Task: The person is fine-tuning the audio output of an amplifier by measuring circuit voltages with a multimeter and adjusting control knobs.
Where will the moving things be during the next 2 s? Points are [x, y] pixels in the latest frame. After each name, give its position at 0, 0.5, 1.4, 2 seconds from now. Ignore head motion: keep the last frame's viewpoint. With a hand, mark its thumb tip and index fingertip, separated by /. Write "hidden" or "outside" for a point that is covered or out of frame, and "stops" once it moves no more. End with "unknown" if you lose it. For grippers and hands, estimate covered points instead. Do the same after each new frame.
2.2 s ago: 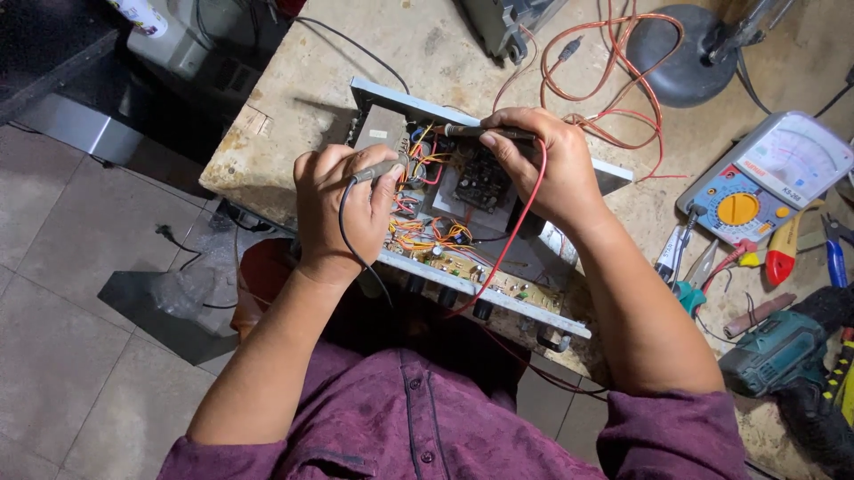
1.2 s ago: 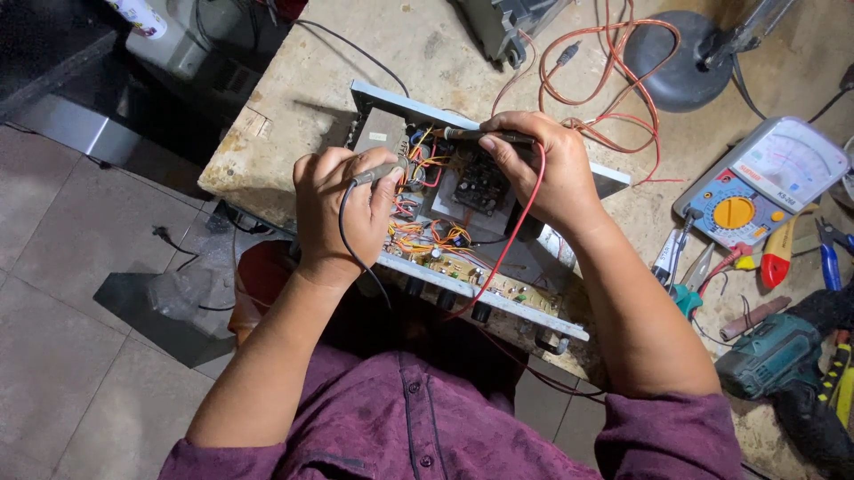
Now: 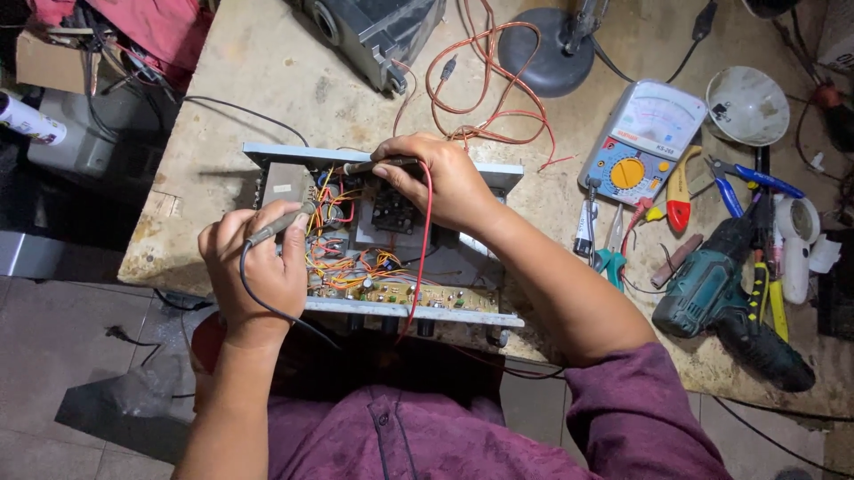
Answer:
grey multimeter probe with black lead: [279, 225] [269, 263] [543, 305] [527, 294]
grey multimeter probe with red lead: [374, 165] [374, 204] [550, 311] [544, 315]
left hand: [301, 216]/[294, 205] [295, 244]/[290, 229] [132, 283]/[128, 264] [143, 222]/[114, 210]
right hand: [377, 169]/[376, 153] [389, 230]/[376, 221] [560, 340]/[545, 315] [523, 168]/[523, 171]

